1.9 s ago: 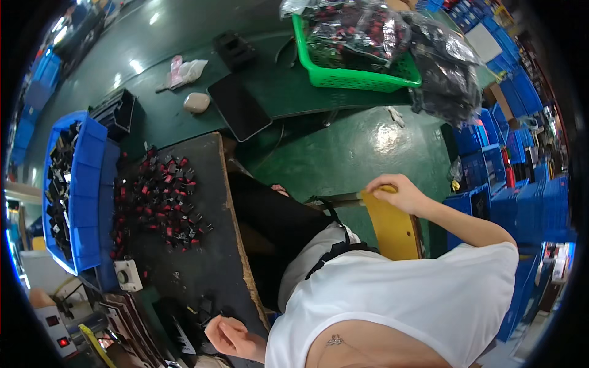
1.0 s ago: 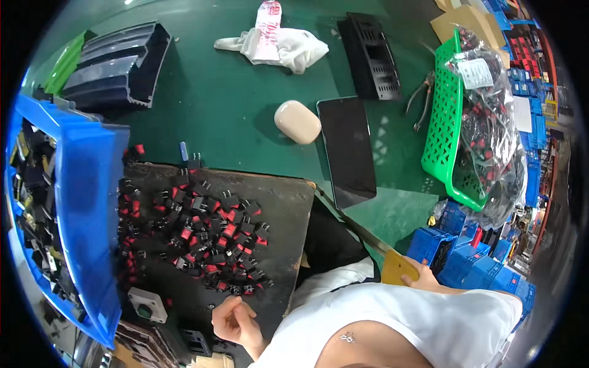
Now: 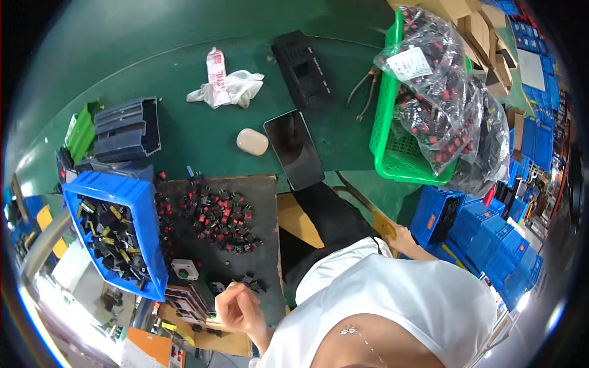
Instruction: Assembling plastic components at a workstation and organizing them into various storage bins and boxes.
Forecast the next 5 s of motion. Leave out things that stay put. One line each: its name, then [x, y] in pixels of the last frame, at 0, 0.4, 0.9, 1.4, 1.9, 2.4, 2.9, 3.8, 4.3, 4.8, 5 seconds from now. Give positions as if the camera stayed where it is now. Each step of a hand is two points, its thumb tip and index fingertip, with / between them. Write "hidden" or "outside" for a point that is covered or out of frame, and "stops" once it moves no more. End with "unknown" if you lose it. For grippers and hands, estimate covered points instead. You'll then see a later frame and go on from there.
yellow wooden chair with metal frame: [379, 225] [393, 230] [384, 232] [374, 227] [368, 232] [363, 249] [345, 256] stops
left hand: [239, 290]/[238, 287] [269, 265]/[268, 259] unknown
right hand: [388, 238]/[388, 218] [401, 239]/[401, 222] [402, 236]/[408, 230] [386, 253]/[403, 248] [397, 248]/[389, 251] [390, 257]/[384, 258] [382, 240]/[375, 240] [400, 250]/[396, 247] [387, 306]/[385, 306] [375, 298]/[372, 296] [360, 307]/[357, 305]

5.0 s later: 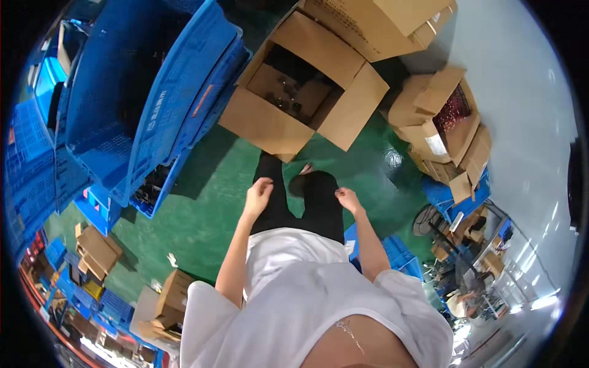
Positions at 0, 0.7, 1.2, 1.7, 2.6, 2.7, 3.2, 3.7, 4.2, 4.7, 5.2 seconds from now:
large open cardboard box: [296, 90] [308, 97] [298, 92] [304, 89] stops
creased cardboard sheet: [293, 90] [293, 90] [293, 90] [293, 90] [312, 85] [317, 72] [302, 93] [298, 98] [295, 89] [292, 84] [295, 82]
pile of black plastic parts: [293, 83] [293, 83] [293, 83] [293, 83] [293, 83] [293, 83] [289, 80] [286, 84] [281, 74] stops
left hand: [270, 186]/[270, 182] [358, 197]/[359, 196] [337, 187]/[337, 184] [337, 155]/[332, 148] [288, 107]/[281, 112] [294, 93]/[285, 100] [282, 117]/[269, 124] [276, 120]/[264, 127] [279, 115]/[277, 119] [284, 99]/[276, 103] [290, 99]/[270, 96]
right hand: [335, 192]/[336, 191] [330, 100]/[329, 96] [367, 62]/[365, 58] [370, 32]/[371, 31] [294, 43]/[300, 37] [280, 17]/[286, 10] [311, 60]/[310, 55] [308, 59]/[311, 61] [312, 58]/[312, 59] [296, 63]/[299, 57] [300, 63]/[300, 61]

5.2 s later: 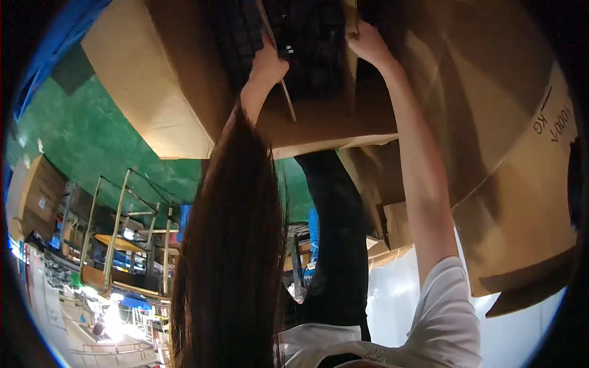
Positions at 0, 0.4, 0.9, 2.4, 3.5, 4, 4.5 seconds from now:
creased cardboard sheet: [315, 51] [306, 48] [296, 52] [282, 64] [271, 78] [266, 83] [275, 89]
pile of black plastic parts: [313, 48] [300, 41] [288, 40] [276, 51] [265, 62] [258, 64] [264, 75]
left hand: [280, 62]/[258, 28] [266, 77]/[243, 40] [248, 81]/[232, 39] [247, 95]/[214, 57] [227, 116]/[207, 61] [221, 120]/[216, 77] [227, 138]/[200, 79]
right hand: [351, 35]/[354, 31] [349, 44]/[341, 27] [345, 48]/[340, 31] [328, 67]/[336, 49] [337, 76]/[342, 42] [323, 85]/[331, 71] [342, 82]/[342, 69]

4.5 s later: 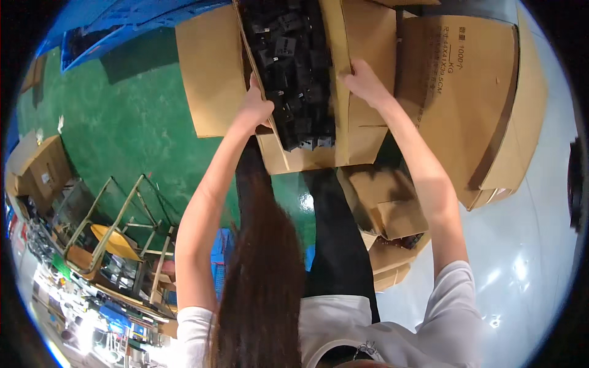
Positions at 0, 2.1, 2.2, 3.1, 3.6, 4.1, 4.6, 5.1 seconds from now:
creased cardboard sheet: [299, 83] [199, 212] [197, 216] [193, 277] [170, 292] [152, 302] [146, 309] [146, 321]
pile of black plastic parts: [294, 74] [198, 198] [196, 203] [192, 266] [171, 282] [153, 294] [150, 303] [157, 318]
left hand: [267, 108]/[252, 75] [215, 236]/[189, 220] [214, 240]/[187, 224] [215, 290]/[199, 278] [191, 299]/[180, 290] [167, 308]/[158, 302] [163, 312]/[162, 310] [171, 328]/[168, 325]
right hand: [336, 73]/[336, 70] [184, 190]/[177, 184] [180, 194]/[174, 188] [172, 272]/[171, 265] [153, 291]/[154, 286] [134, 300]/[135, 295] [135, 312]/[136, 308] [138, 325]/[140, 324]

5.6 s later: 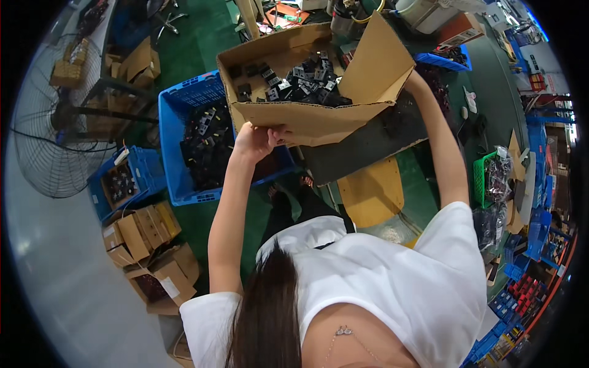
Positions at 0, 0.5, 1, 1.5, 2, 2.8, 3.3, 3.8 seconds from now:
creased cardboard sheet: [341, 109] [335, 109] [287, 78] [341, 102] [352, 146] [297, 160] [165, 261] [201, 315]
left hand: [262, 115]/[281, 116] [262, 106]/[279, 112] [232, 94]/[253, 93] [260, 132]/[265, 129] [281, 159]/[284, 151] [210, 193]/[207, 165] [194, 292]/[190, 287] [200, 319]/[198, 315]
right hand: [377, 64]/[373, 56] [350, 121]/[342, 121] [327, 89]/[321, 90] [321, 127]/[317, 122] [405, 152]/[386, 134] [417, 149]/[395, 129] [214, 174]/[206, 186] [195, 261]/[197, 264]

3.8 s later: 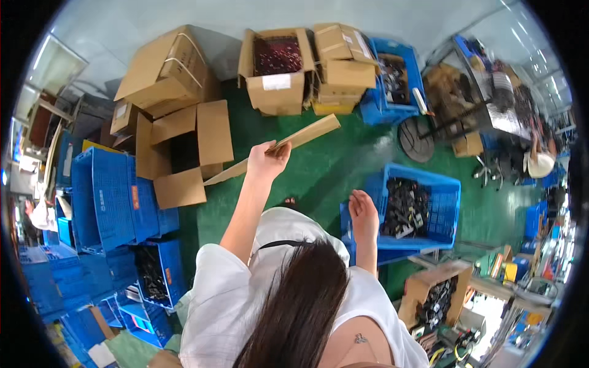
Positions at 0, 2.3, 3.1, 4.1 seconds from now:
left hand: [270, 142]/[277, 141] [301, 95]/[303, 97] [426, 167]/[426, 170] [441, 210]/[444, 209]
right hand: [367, 197]/[358, 192] [290, 236]/[290, 234] [366, 185]/[364, 184] [358, 204]/[352, 204]

